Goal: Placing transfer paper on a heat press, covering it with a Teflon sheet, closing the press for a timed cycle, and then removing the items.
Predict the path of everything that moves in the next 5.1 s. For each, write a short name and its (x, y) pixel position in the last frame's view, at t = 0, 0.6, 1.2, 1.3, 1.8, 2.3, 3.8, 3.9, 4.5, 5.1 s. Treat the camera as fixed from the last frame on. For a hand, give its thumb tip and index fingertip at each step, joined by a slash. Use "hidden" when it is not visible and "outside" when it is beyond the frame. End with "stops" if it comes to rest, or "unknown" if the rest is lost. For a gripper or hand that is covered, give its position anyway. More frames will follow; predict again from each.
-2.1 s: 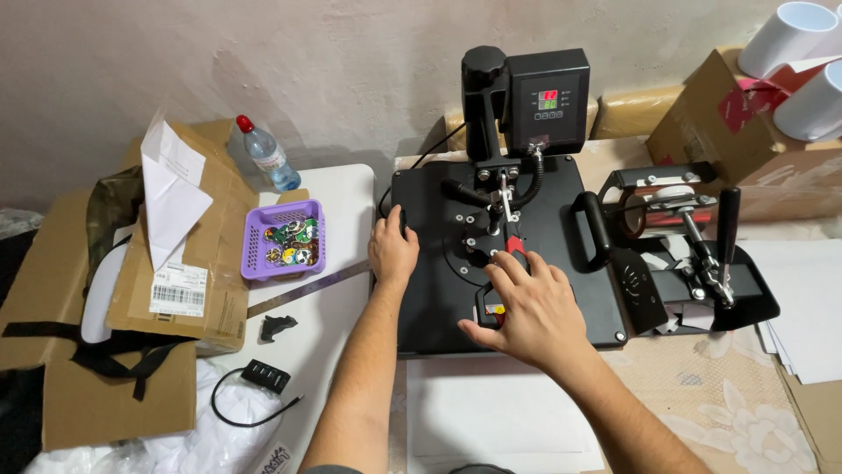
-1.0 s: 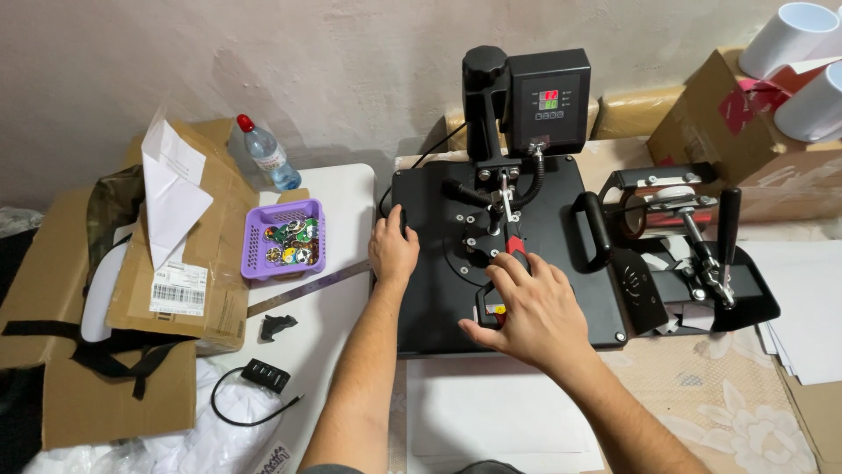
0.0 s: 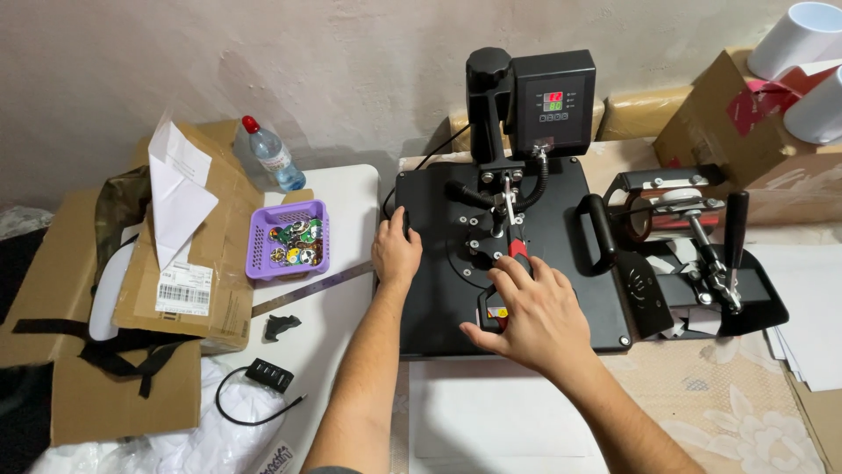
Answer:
left hand: (409, 232)/(400, 209) (408, 232)/(400, 210) (409, 230)/(383, 210) (409, 231)/(382, 212) (409, 227)/(381, 212) (409, 228)/(384, 218) (411, 228)/(392, 219) stops

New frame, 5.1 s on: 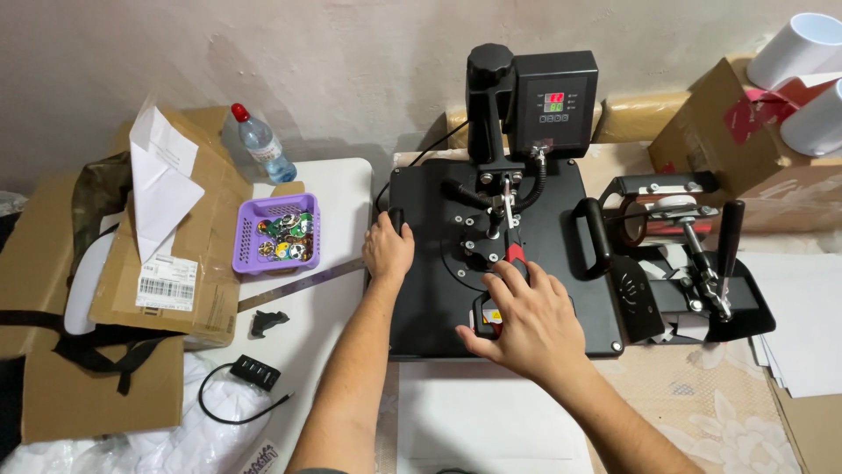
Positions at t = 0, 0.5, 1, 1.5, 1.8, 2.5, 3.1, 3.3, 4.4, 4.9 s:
right hand: (465, 331)/(486, 281) (465, 333)/(487, 280) (460, 329)/(491, 277) (465, 336)/(492, 283) (462, 342)/(491, 278) (463, 309)/(497, 265) (479, 284)/(528, 268) (482, 276)/(530, 284) stops

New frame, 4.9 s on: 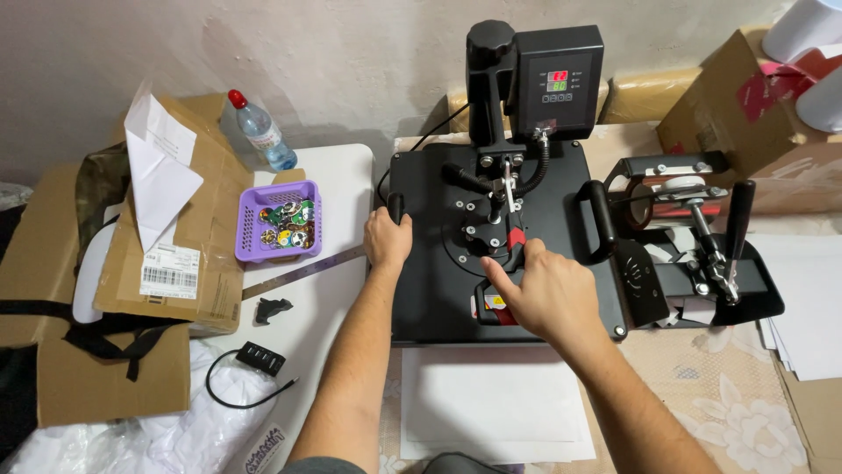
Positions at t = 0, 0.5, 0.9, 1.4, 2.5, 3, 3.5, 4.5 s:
left hand: (404, 217)/(390, 217) (403, 216)/(389, 217) (403, 217)/(390, 217) (403, 216)/(390, 215) (403, 219)/(389, 194) stops

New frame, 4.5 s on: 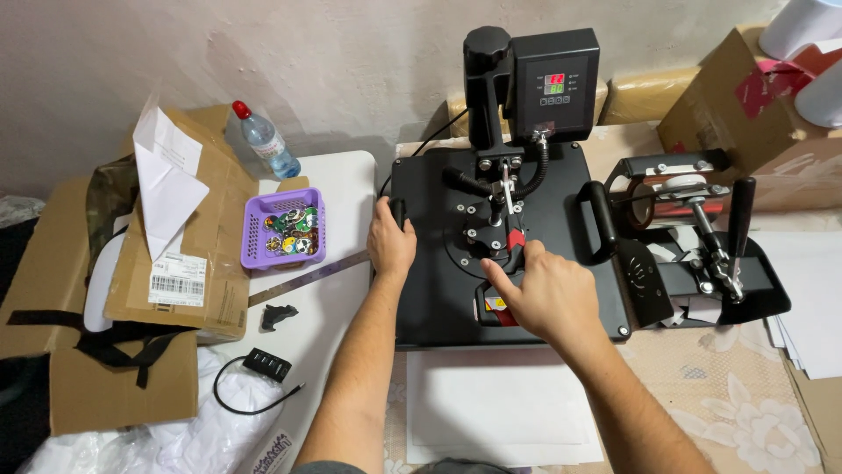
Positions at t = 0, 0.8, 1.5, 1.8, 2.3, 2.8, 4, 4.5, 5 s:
right hand: (487, 263)/(530, 270) (486, 263)/(529, 271) (486, 263)/(530, 269) (486, 262)/(528, 268) (488, 262)/(530, 268) (486, 262)/(526, 233) unknown

